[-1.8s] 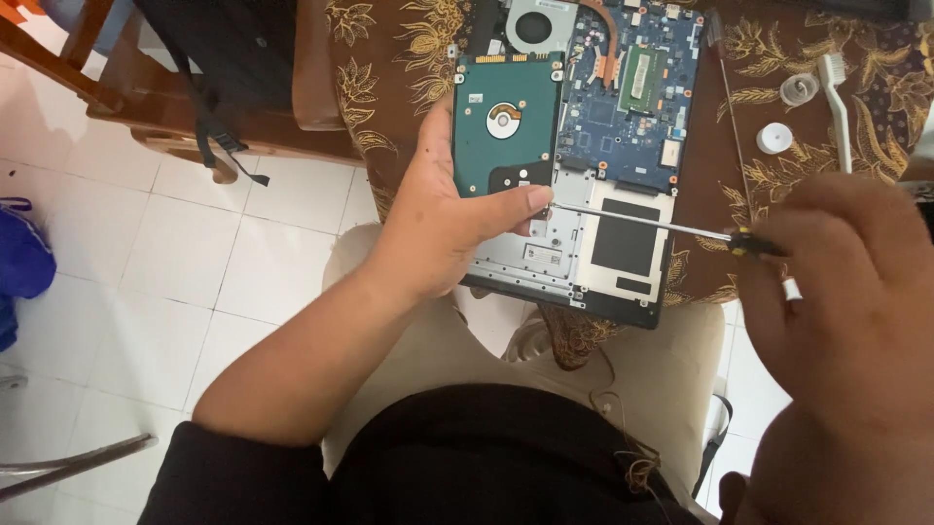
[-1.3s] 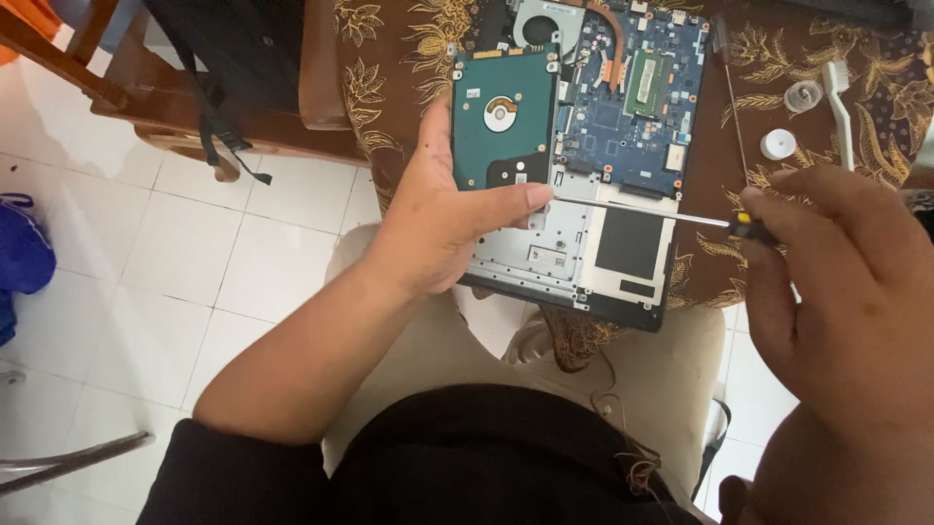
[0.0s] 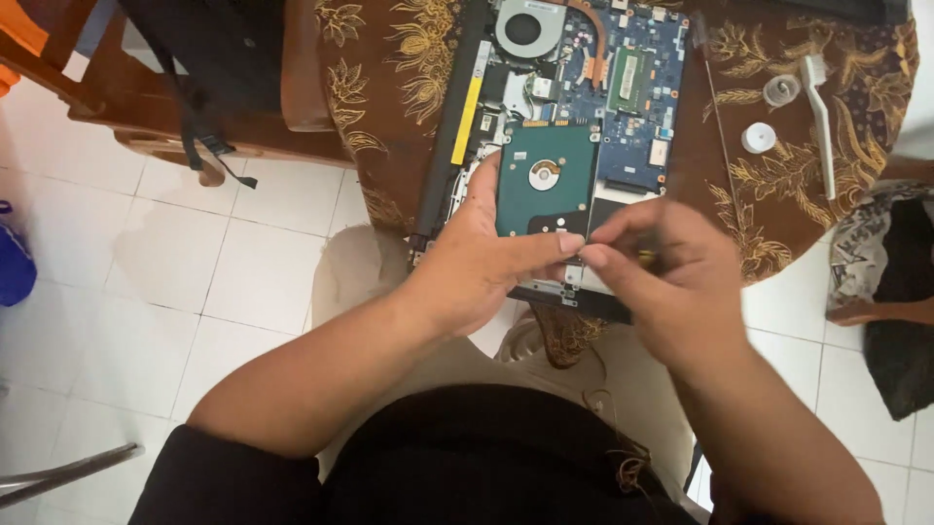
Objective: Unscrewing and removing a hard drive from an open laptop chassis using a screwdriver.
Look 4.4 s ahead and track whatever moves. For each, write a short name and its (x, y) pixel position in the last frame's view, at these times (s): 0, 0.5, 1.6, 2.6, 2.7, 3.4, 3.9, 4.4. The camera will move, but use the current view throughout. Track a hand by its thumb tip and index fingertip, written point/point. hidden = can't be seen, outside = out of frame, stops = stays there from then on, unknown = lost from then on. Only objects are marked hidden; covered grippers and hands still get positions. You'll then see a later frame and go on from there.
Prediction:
green hard drive in metal bracket: (546, 188) (534, 185) (542, 188) (601, 214) (600, 190) (489, 249) (492, 263) (489, 255)
black and yellow screwdriver: (645, 245) (615, 219) (794, 94) (720, 225) (758, 195) (736, 228) (723, 246) (715, 250)
left hand: (572, 239)/(520, 147) (566, 237)/(519, 151) (564, 238)/(537, 154) (552, 209)/(492, 114) (560, 223)/(526, 133) (511, 204)/(525, 195) (521, 216)/(518, 201) (522, 214)/(515, 194)
right hand: (588, 249)/(599, 242) (586, 240)/(587, 250) (785, 116)/(787, 119) (642, 222)/(668, 201) (664, 211)/(685, 191) (807, 253)/(816, 221) (795, 272)/(800, 240) (784, 277)/(780, 239)

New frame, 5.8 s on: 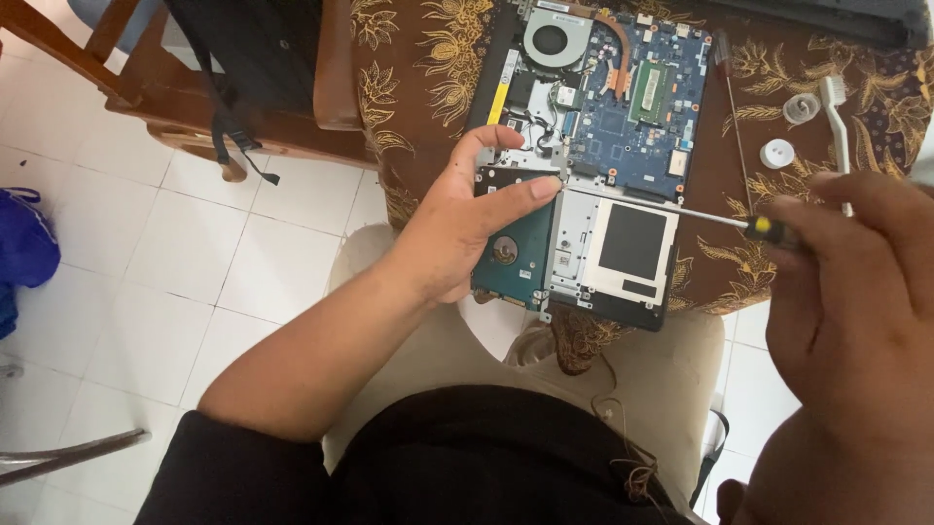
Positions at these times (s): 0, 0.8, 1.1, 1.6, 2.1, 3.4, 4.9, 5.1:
black and yellow screwdriver: (719, 220) (731, 224) (730, 228) (722, 226) (715, 226) (715, 221) (695, 216) (702, 217)
left hand: (544, 182)/(520, 144) (552, 199)/(536, 161) (551, 199)/(535, 160) (545, 194)/(523, 151) (544, 191)/(524, 153) (546, 190)/(529, 160) (535, 179)/(518, 156) (534, 180)/(520, 158)
right hand: (794, 232)/(776, 203) (805, 240)/(802, 204) (808, 242)/(802, 211) (801, 227)/(792, 233) (779, 240)/(791, 204) (782, 219)/(767, 221) (752, 221)/(748, 207) (769, 222)/(762, 206)

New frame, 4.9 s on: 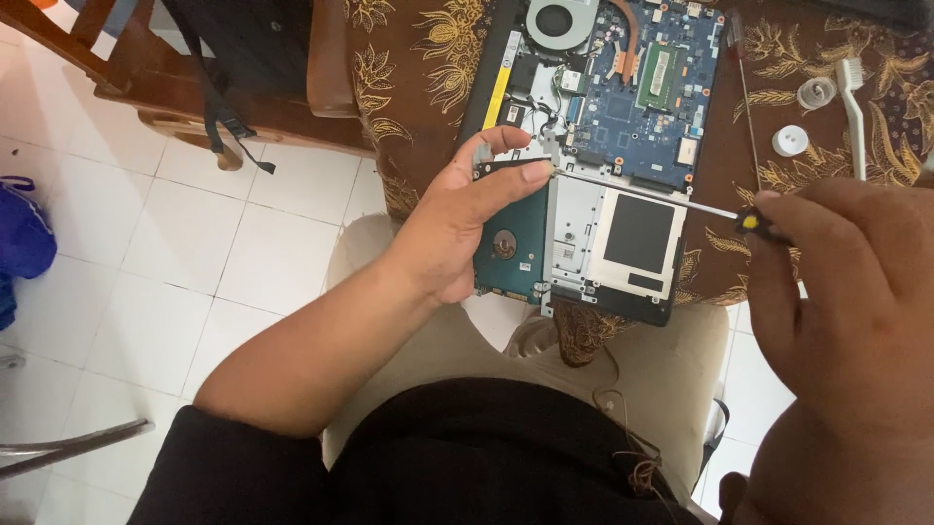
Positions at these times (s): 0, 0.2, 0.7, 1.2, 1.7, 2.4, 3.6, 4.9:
green hard drive in metal bracket: (512, 230) (515, 230) (517, 224) (519, 235) (541, 278) (550, 261) (518, 171) (594, 219)
black and yellow screwdriver: (706, 209) (713, 209) (718, 209) (692, 200) (588, 226) (838, 103) (737, 284) (722, 208)
left hand: (538, 169)/(521, 145) (538, 171)/(523, 147) (528, 169)/(527, 168) (549, 172)/(551, 166) (577, 215)/(579, 223) (572, 229)/(562, 176) (544, 237)/(502, 102) (571, 218)/(591, 160)
right hand: (767, 213)/(763, 198) (785, 215)/(778, 198) (761, 234)/(768, 201) (732, 232)/(727, 204) (595, 232)/(589, 213) (836, 120)/(834, 123) (817, 336)/(815, 277) (615, 218)/(659, 218)

